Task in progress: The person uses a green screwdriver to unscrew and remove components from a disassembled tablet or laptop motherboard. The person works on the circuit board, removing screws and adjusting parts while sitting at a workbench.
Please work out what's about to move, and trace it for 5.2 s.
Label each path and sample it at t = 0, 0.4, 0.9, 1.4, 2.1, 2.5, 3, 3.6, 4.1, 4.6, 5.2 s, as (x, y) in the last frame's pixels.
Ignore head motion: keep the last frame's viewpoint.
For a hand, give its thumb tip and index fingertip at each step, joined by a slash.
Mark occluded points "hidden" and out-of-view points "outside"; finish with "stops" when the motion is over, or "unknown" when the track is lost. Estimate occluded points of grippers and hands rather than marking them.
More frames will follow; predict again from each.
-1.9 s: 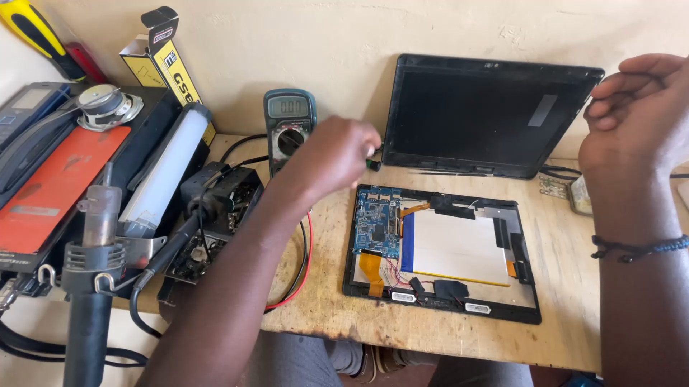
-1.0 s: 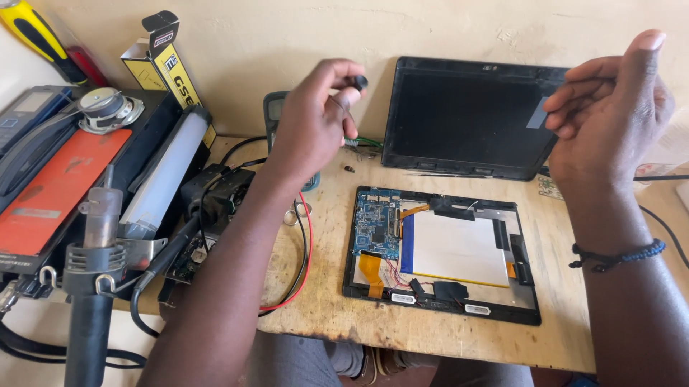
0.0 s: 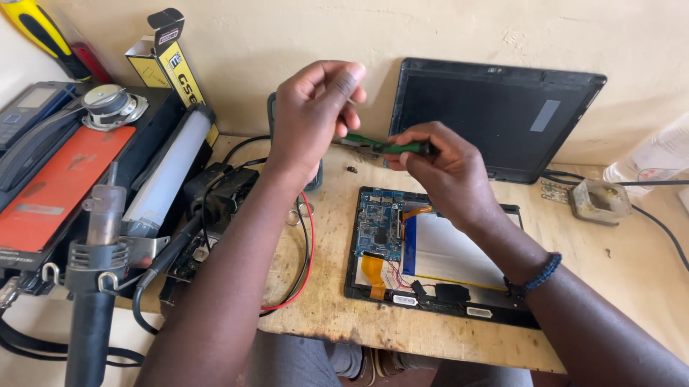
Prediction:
green precision screwdriver with black cap: (401, 148) (388, 154) (395, 155) (442, 148) (475, 146) (478, 147) (439, 138) (398, 167) (400, 163) (410, 163) (406, 165)
left hand: (357, 75)/(364, 75) (345, 64)/(353, 75) (345, 64)/(353, 77) (381, 131)/(389, 128) (421, 179)/(424, 178) (416, 174)/(423, 172) (358, 83)/(363, 72) (349, 78)/(356, 73) (350, 79)/(357, 75) (353, 82)/(361, 80) (353, 84)/(362, 80)
right hand: (403, 157)/(396, 145) (392, 159)/(384, 148) (401, 159)/(391, 150) (452, 148)/(444, 138) (489, 142)/(479, 135) (491, 142)/(480, 133) (450, 144)/(441, 135) (408, 175)/(388, 170) (409, 171)/(391, 165) (424, 169)/(407, 165) (416, 170)/(402, 169)

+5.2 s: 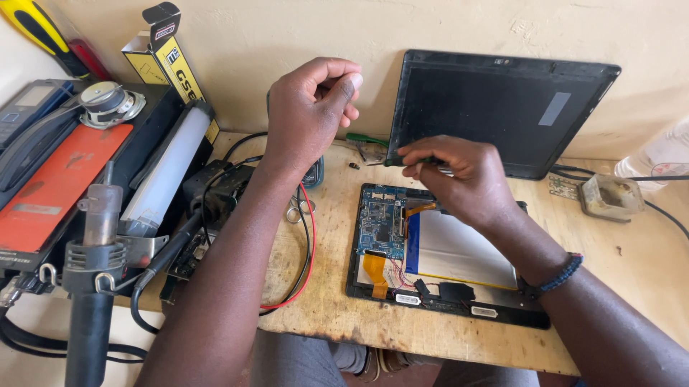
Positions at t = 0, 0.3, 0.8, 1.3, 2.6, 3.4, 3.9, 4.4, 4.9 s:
green precision screwdriver with black cap: (409, 161) (411, 158) (409, 158) (414, 157) (547, 81) (493, 112) (436, 137) (371, 147) (374, 142)
left hand: (353, 78)/(362, 74) (364, 93)/(368, 85) (353, 152)/(364, 155) (356, 154)/(358, 157) (412, 156)/(396, 159) (351, 66)/(352, 60) stops
right hand: (419, 166)/(404, 165) (422, 163)/(405, 161) (423, 165)/(404, 156) (426, 165)/(405, 156) (575, 100)/(576, 87) (518, 117)/(510, 107) (448, 145)/(434, 136) (375, 159)/(360, 145) (375, 153)/(366, 140)

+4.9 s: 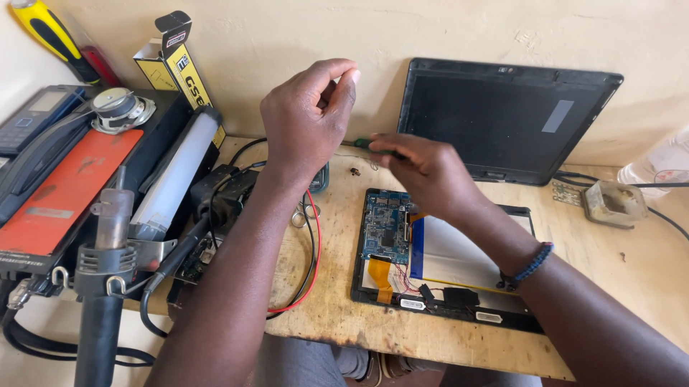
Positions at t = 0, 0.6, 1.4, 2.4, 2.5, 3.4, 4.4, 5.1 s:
green precision screwdriver with black cap: (379, 148) (404, 150) (433, 133) (464, 129) (482, 123) (460, 146) (437, 180) (426, 196)
left hand: (352, 75)/(356, 68) (347, 131)/(347, 140) (351, 167)/(354, 179) (398, 175)/(401, 175) (408, 177)/(412, 175) (376, 178)/(385, 183) (374, 204)/(384, 188) (359, 187)/(374, 188)
right hand: (380, 159)/(371, 146) (410, 148)/(392, 139) (448, 136)/(433, 125) (491, 126)/(472, 117) (509, 121)/(490, 112) (471, 131)/(470, 113) (422, 185)/(412, 181) (405, 214)/(403, 191)

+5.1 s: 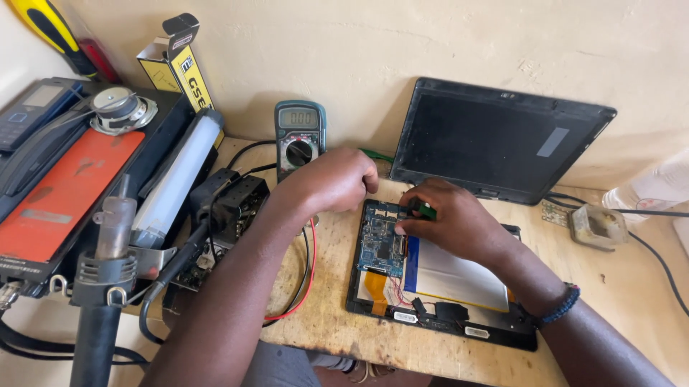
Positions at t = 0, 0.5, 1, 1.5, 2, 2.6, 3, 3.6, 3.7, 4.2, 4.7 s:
left hand: (359, 198)/(373, 199) (355, 207)/(365, 212) (354, 211)/(358, 211) (355, 214)/(353, 209) (356, 219)/(349, 209) (349, 191)/(351, 204) (379, 224)/(359, 220) (379, 236)/(364, 209) (379, 238)/(363, 213) (380, 238)/(364, 217) (372, 212)/(368, 214)

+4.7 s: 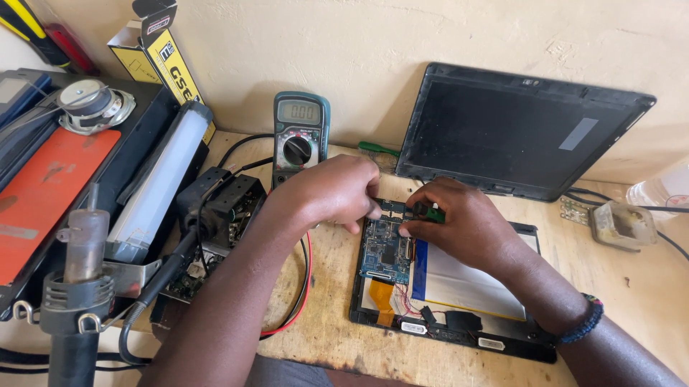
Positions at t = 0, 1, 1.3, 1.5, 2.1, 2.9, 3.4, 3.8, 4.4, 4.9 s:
green precision screwdriver with black cap: (431, 214) (533, 208) (524, 205) (515, 194) (515, 202) (537, 255) (532, 238) (532, 224) (534, 210) (533, 209)
opened tablet with exposed blue circuit board and battery: (452, 277) (451, 276) (448, 286) (430, 288) (429, 286) (423, 276) (430, 289) (442, 287) (449, 275) (447, 273)
left hand: (376, 215)/(371, 216) (381, 250)/(377, 199) (370, 267)/(349, 216) (363, 276)/(343, 232) (362, 269)/(342, 241) (361, 272)/(345, 249) (374, 324)/(340, 297) (394, 306)/(363, 288) (422, 191)/(429, 181) (413, 195)/(415, 193)
right hand: (409, 226)/(408, 204) (536, 224)/(547, 240) (532, 217)/(535, 245) (515, 205)/(502, 224) (510, 222)/(497, 227) (523, 295)/(514, 249) (526, 272)/(505, 228) (527, 252)/(497, 203) (533, 240)/(515, 203) (522, 232)/(516, 212)

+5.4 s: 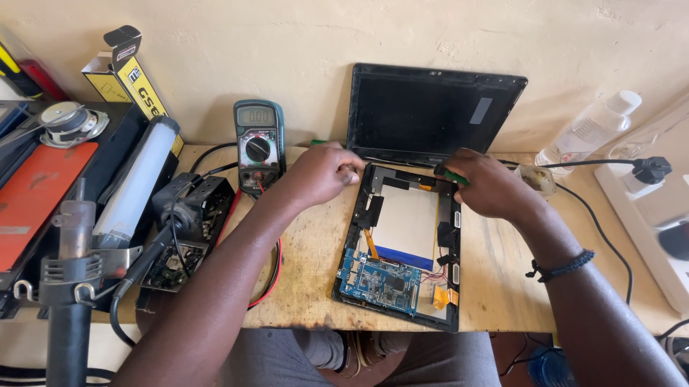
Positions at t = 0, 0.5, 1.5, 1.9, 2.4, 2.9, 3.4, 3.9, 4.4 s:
left hand: (358, 179)/(361, 173) (354, 176)/(355, 175) (345, 178)/(339, 187) (342, 178)/(340, 187) (342, 180)/(340, 189) (345, 173)/(348, 179) (348, 178)/(344, 184) (351, 180)/(346, 185) (350, 162)/(357, 165)

